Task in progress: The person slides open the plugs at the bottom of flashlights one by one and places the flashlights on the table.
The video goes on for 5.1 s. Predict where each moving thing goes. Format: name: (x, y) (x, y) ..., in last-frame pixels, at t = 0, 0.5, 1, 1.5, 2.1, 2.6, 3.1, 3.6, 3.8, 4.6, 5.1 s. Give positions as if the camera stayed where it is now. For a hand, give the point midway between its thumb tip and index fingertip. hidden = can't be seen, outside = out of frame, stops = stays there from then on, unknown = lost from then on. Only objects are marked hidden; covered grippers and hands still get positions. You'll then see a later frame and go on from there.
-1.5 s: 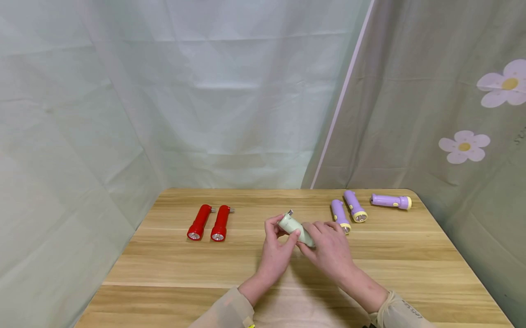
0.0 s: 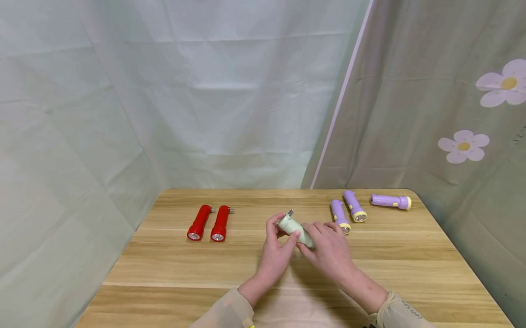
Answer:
pale green flashlight: (298, 231) (297, 231) (296, 231) (296, 230) (296, 228) (293, 227) (285, 229) (273, 229) (266, 226) (249, 220) (248, 223)
left hand: (283, 224) (283, 223) (283, 223) (281, 223) (286, 226) (281, 224) (274, 224) (263, 222) (256, 219) (240, 214) (240, 217)
right hand: (291, 237) (292, 237) (290, 237) (291, 235) (291, 232) (290, 232) (300, 233) (316, 237) (321, 237) (332, 239) (332, 239)

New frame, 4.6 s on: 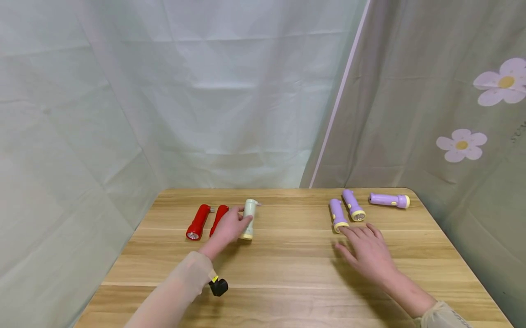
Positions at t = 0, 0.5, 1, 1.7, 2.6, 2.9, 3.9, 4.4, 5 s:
left hand: (239, 213) (239, 217) (237, 222) (238, 220) (277, 235) (287, 246) (319, 278) (327, 281) (326, 280)
right hand: (330, 238) (331, 238) (334, 238) (339, 237) (353, 226) (354, 225) (362, 216) (355, 207) (348, 203)

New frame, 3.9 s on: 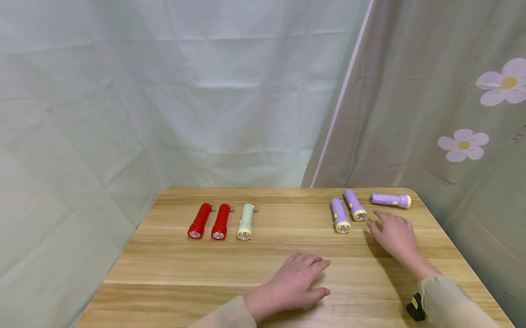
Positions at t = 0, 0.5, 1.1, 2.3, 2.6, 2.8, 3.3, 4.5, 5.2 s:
purple flashlight: (354, 205) (354, 205) (355, 204) (373, 217) (374, 218) (376, 218) (372, 217) (352, 217) (324, 221)
left hand: (321, 277) (329, 280) (328, 279) (322, 278) (322, 274) (319, 268) (301, 249) (295, 238) (295, 219)
right hand: (364, 216) (356, 207) (350, 202) (366, 219) (368, 222) (369, 224) (363, 220) (342, 220) (314, 225)

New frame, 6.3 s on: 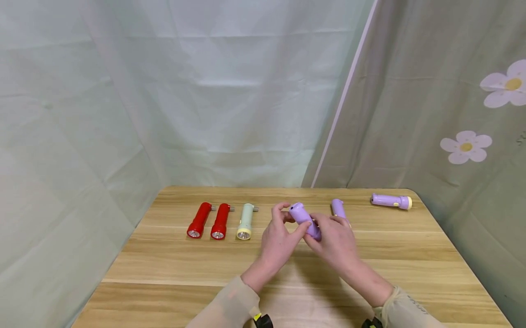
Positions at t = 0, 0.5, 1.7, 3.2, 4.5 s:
purple flashlight: (306, 222) (304, 223) (302, 222) (298, 226) (296, 228)
left hand: (290, 213) (289, 214) (286, 215) (281, 221) (280, 222)

